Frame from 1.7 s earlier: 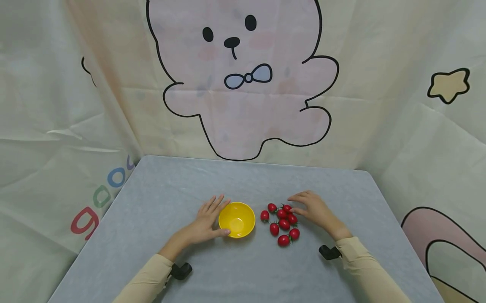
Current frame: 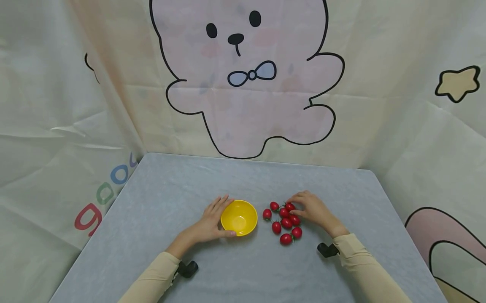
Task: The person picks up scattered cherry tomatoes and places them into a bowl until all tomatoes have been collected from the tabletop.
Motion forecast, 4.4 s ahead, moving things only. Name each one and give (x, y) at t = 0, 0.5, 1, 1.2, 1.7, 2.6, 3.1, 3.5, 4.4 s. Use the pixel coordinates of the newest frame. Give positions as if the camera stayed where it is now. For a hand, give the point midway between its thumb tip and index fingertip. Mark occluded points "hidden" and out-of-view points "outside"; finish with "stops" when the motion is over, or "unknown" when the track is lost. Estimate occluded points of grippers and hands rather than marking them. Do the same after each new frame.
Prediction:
red cherry tomato: (290, 206) (291, 200) (286, 196) (283, 196) (274, 197) (261, 199) (253, 202) (250, 205) (245, 210)
right hand: (292, 210) (293, 203) (288, 199) (285, 199) (276, 199) (262, 201) (255, 205) (250, 208) (246, 212)

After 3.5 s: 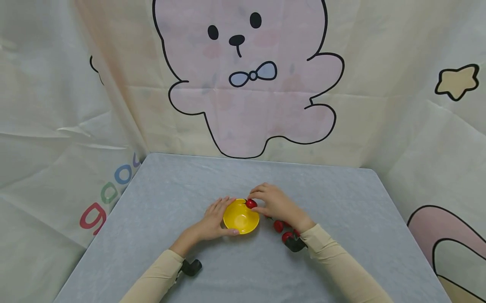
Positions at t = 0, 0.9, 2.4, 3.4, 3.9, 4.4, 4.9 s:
red cherry tomato: (251, 204) (247, 208) (243, 216) (246, 223) stops
right hand: (252, 207) (248, 210) (246, 214) (253, 201) (266, 194) (273, 200) (276, 204)

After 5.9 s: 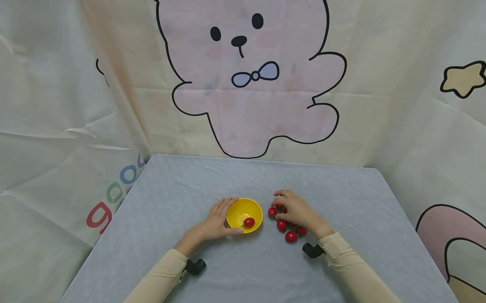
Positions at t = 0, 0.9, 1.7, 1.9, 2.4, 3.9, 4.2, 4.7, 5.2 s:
red cherry tomato: (272, 212) (272, 212) (273, 205) (272, 204) (268, 199) (254, 204) (251, 206) (249, 208) (247, 209)
right hand: (276, 213) (274, 214) (276, 208) (275, 207) (272, 202) (256, 206) (254, 208) (252, 210) (250, 212)

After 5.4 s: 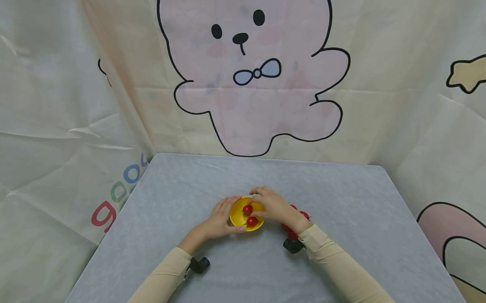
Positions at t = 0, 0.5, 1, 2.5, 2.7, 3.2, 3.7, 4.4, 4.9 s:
right hand: (252, 211) (253, 211) (257, 206) (281, 196) (282, 198) (285, 200) (285, 203) (283, 205) (282, 207)

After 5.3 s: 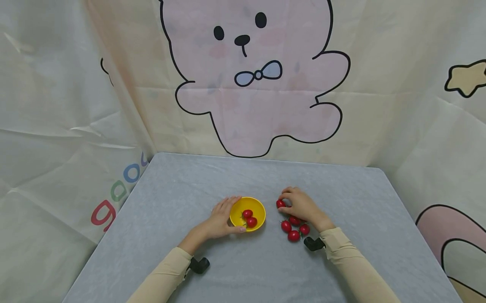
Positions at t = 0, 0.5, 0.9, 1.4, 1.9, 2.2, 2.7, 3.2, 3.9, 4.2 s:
red cherry tomato: (280, 204) (280, 204) (282, 201) (281, 199) (280, 196) (277, 196) (271, 198) (265, 199) (256, 204) (255, 206)
right hand: (282, 208) (282, 208) (284, 205) (283, 202) (281, 199) (279, 199) (272, 201) (266, 203) (258, 207) (256, 210)

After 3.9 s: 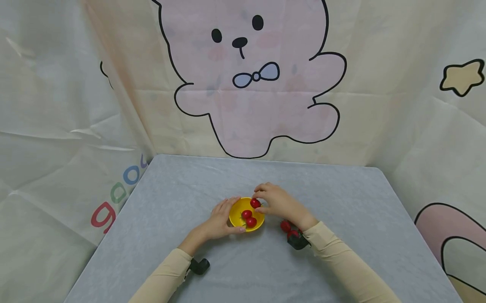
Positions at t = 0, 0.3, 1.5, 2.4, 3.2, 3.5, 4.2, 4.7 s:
red cherry tomato: (255, 204) (254, 206) (251, 214) stops
right hand: (257, 207) (255, 210) (254, 214) (268, 206) (279, 215) (281, 219) (284, 224) (287, 226)

